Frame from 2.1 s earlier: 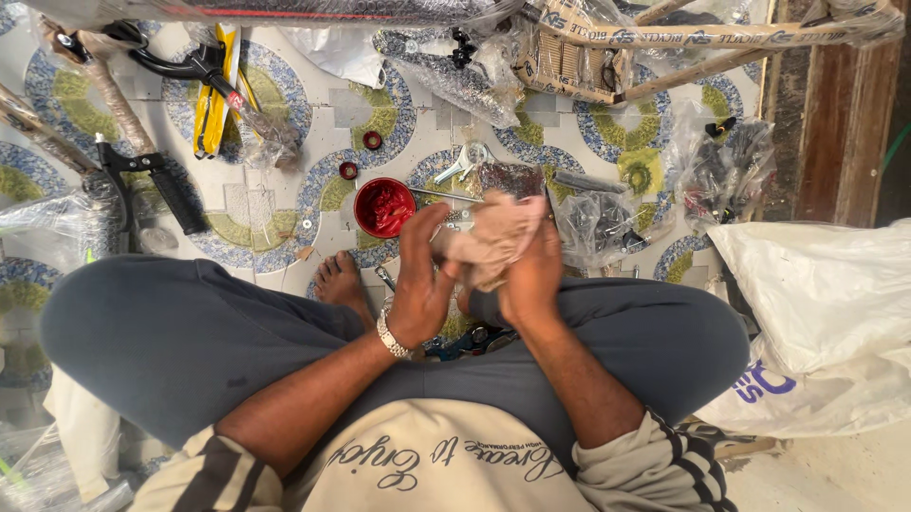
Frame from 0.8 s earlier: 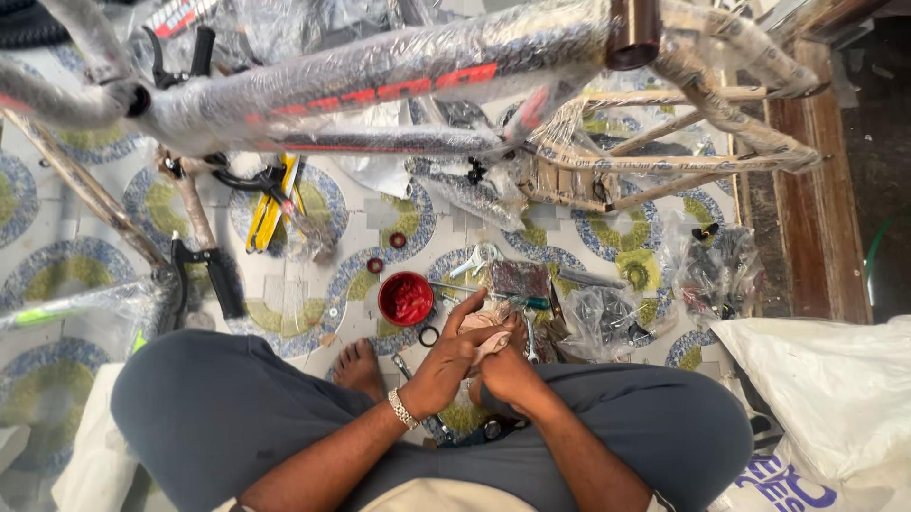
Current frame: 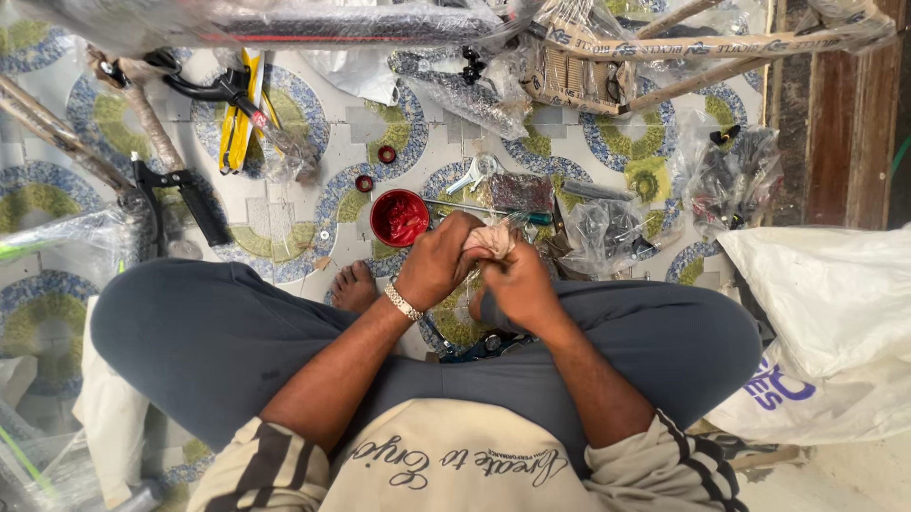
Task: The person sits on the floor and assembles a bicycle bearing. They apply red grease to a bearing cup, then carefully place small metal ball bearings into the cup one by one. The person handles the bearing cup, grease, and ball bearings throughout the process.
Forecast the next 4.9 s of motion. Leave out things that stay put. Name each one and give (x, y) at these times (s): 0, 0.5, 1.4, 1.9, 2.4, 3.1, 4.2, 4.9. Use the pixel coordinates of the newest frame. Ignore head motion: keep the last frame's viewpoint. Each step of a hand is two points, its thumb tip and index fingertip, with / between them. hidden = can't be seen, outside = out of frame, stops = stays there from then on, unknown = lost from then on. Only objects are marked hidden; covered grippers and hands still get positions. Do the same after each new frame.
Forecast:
crumpled pinkish rag: (490, 239) (475, 232) (498, 271) (468, 294) (444, 312) (445, 319) stops
small clear plastic bearing packet: hidden hidden (455, 228) (455, 228) (455, 228) (459, 231) (466, 247) (442, 239)
bunch of small steel ball bearings: hidden hidden (455, 228) (455, 228) (455, 228) hidden (479, 254) (464, 250)
left hand: (488, 247)/(478, 223) (445, 205)/(465, 192) (498, 268)/(504, 238) (467, 313)/(465, 303) (408, 269)/(414, 257) (393, 216)/(382, 184) (472, 242)/(474, 232) (464, 242)/(457, 233)
right hand: (477, 262)/(469, 245) (627, 243)/(534, 165) (471, 296)/(473, 268) (455, 334)/(461, 327) (459, 316)/(463, 293) (456, 237)/(462, 228) (494, 243)/(494, 235) (475, 236)/(478, 235)

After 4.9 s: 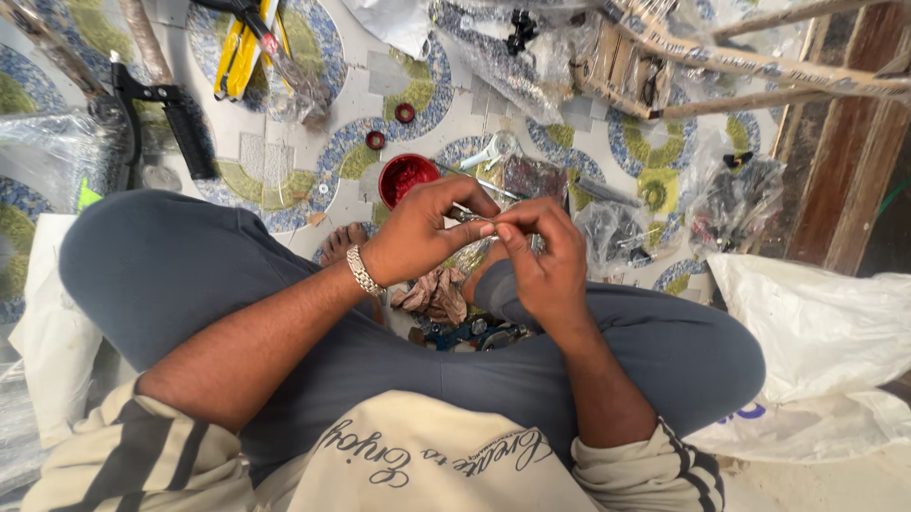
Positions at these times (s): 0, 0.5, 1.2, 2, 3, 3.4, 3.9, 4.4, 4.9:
small clear plastic bearing packet: (481, 223) (477, 229) (479, 226) (491, 240) (509, 234) (516, 232) (528, 221) (486, 207) (402, 177)
bunch of small steel ball bearings: (484, 234) (474, 229) (472, 228) hidden (506, 239) hidden hidden hidden (398, 172)
left hand: (492, 227)/(484, 216) (495, 237)/(490, 219) (489, 236)/(483, 225) (473, 244)/(482, 232) (509, 227)/(502, 217) (520, 231)/(508, 218) (523, 215)/(516, 210) (479, 200)/(475, 197) (379, 161)/(382, 155)
right hand: (505, 223)/(507, 222) (493, 222)/(502, 218) (501, 225)/(496, 215) (498, 234)/(498, 235) (524, 223)/(523, 216) (524, 214)/(533, 211) (565, 199)/(571, 201) (566, 189)/(565, 183) (555, 186)/(559, 180)

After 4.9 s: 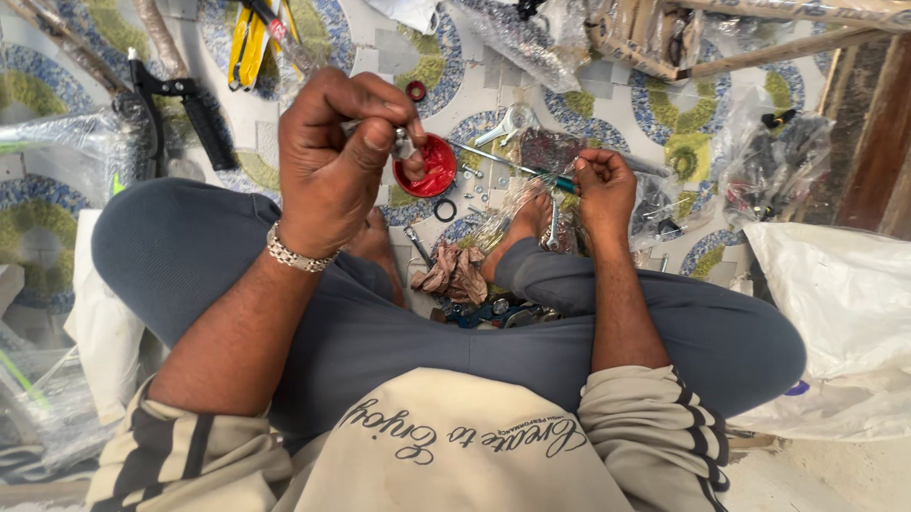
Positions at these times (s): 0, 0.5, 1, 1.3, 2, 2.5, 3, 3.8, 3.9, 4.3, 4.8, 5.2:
small clear plastic bearing packet: (403, 142) (411, 153) (489, 186) (512, 180) (515, 181) (494, 188) (484, 190) (475, 185) stops
bunch of small steel ball bearings: (403, 142) (417, 154) (486, 185) (523, 177) (518, 184) (500, 189) (502, 204) stops
left hand: (381, 131)/(386, 125) (414, 147)/(415, 142) (501, 182)/(504, 180) (525, 188)/(531, 160) (503, 189)/(508, 170) (493, 199)/(492, 178) (483, 199)/(479, 183) (487, 198)/(477, 182) (487, 197)/(478, 182) (492, 191)/(474, 173) (473, 201)/(478, 165) (478, 202)/(479, 169)
right hand: (576, 155)/(581, 148) (605, 156)/(608, 142) (500, 209)/(500, 175) (535, 190)/(538, 165) (509, 199)/(521, 167) (541, 178)/(511, 172) (532, 181)/(502, 180) (526, 182)/(498, 182) (528, 182)/(501, 182) (522, 184)/(496, 186) (517, 186)/(496, 182) (513, 187)/(492, 185)

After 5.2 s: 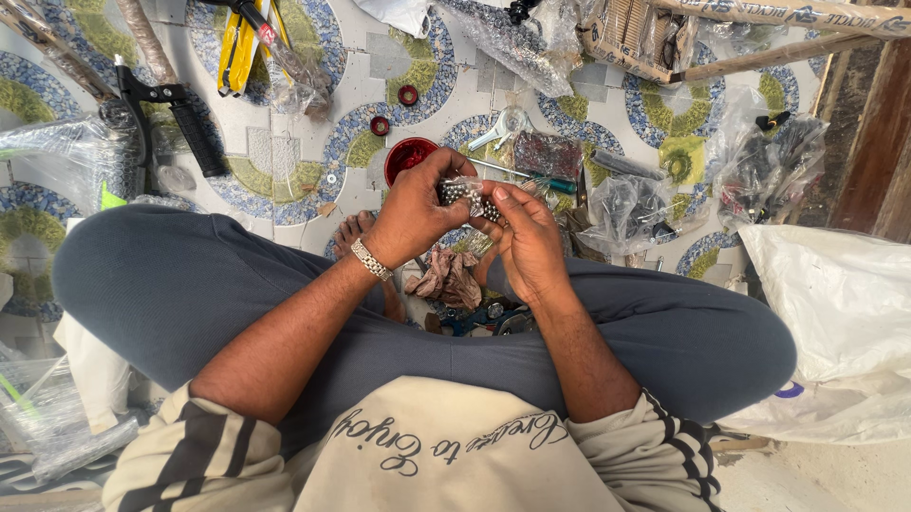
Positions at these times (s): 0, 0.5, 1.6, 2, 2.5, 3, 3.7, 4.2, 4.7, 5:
small clear plastic bearing packet: (460, 192) (457, 194) (490, 222) (503, 199) (518, 172) (533, 147) stops
bunch of small steel ball bearings: (488, 210) (489, 211) (647, 201) (661, 238) (654, 229) (610, 217) (569, 206) (539, 229) (529, 226) (528, 221)
dark bearing cup with red grease: (408, 95) (408, 95) (408, 95) (408, 95) (408, 95) (408, 95) (446, 71) (501, 207) (496, 208) (494, 200)
left hand: (467, 207)/(468, 174) (476, 204)/(466, 188) (498, 212)/(493, 209) (533, 160)/(533, 156) (530, 133)/(536, 123) (396, 86)/(403, 64) (450, 93)/(456, 60) (487, 229)/(502, 195) (483, 233)/(502, 183) (474, 209)/(480, 193)
right hand: (502, 192)/(481, 189) (508, 190)/(482, 191) (674, 187)/(654, 177) (692, 231)/(672, 217) (681, 218)/(662, 206) (629, 206)/(609, 195) (577, 190)/(563, 181) (506, 242)/(516, 201) (491, 232)/(502, 201) (490, 220)/(501, 197)

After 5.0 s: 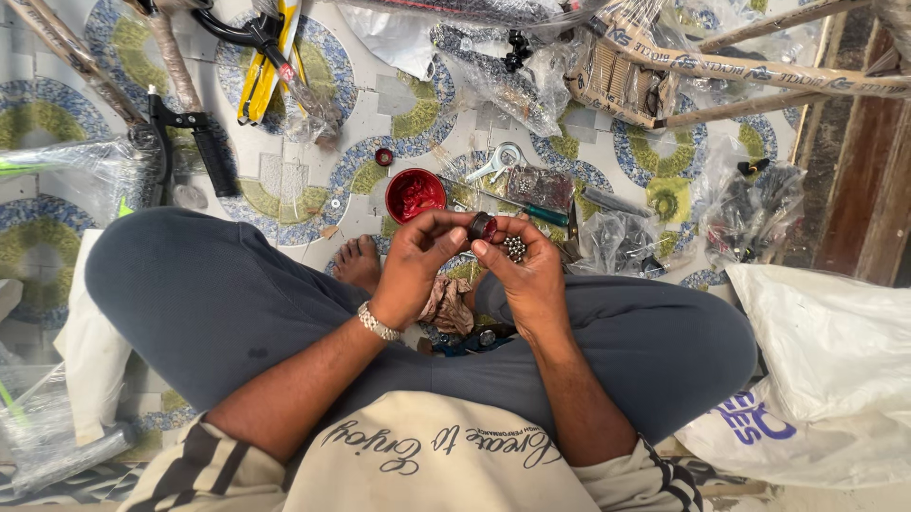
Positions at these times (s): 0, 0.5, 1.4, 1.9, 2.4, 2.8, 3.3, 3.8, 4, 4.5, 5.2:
dark bearing cup with red grease: (483, 228) (467, 223) (466, 219) (468, 222) (473, 229) (476, 232) (478, 234) (481, 242) stops
left hand: (463, 234)/(469, 220) (447, 217)/(460, 220) (449, 213)/(463, 218) (450, 215)/(464, 220) (457, 219)/(470, 228) (459, 222)/(472, 231) (461, 223)/(474, 234) (466, 225)/(479, 242) (466, 226)/(480, 242) (468, 230)/(480, 244) (471, 233)/(481, 246)
right hand: (478, 246)/(489, 225) (497, 234)/(488, 220) (516, 235)/(506, 218) (516, 236)/(505, 222) (508, 238)/(501, 224) (503, 238)/(499, 226) (504, 238)/(500, 226) (492, 246)/(493, 233) stops

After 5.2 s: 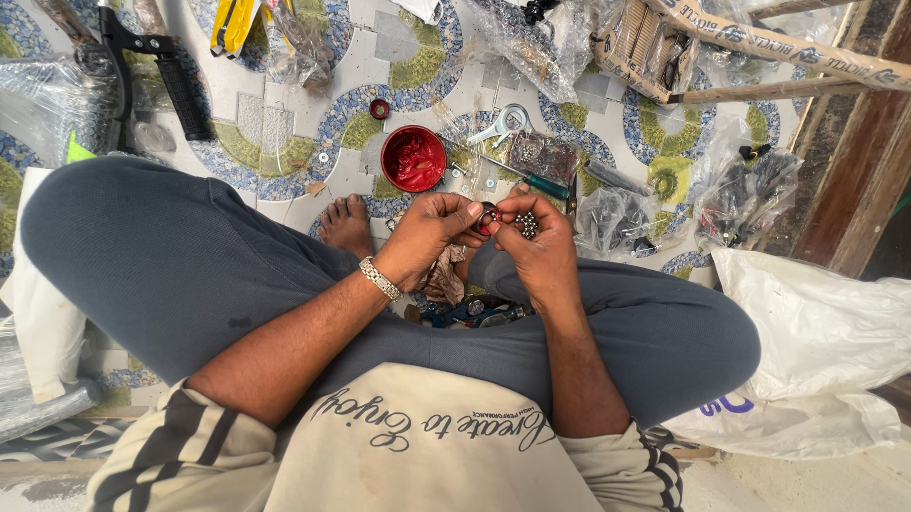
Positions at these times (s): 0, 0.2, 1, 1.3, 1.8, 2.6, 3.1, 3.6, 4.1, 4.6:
bunch of small steel ball bearings: (525, 223) (529, 217) (523, 222) (522, 221) (513, 220) (502, 221) (498, 222) (506, 225) stops
dark bearing cup with red grease: (485, 219) (486, 216) (461, 210) (462, 205) (471, 210) (473, 213) stops
left hand: (477, 205)/(486, 219) (474, 200)/(485, 215) (455, 181)/(466, 209) (447, 186)/(463, 199) (461, 187)/(473, 209) (469, 192)/(473, 218) stops
right hand: (494, 226)/(501, 212) (508, 215)/(508, 201) (530, 217)/(513, 196) (527, 217)/(513, 196) (521, 217)/(507, 203) (511, 218)/(499, 211) (506, 220)/(495, 211) (502, 219)/(499, 208) (486, 225)/(490, 207) (483, 226)/(490, 207)

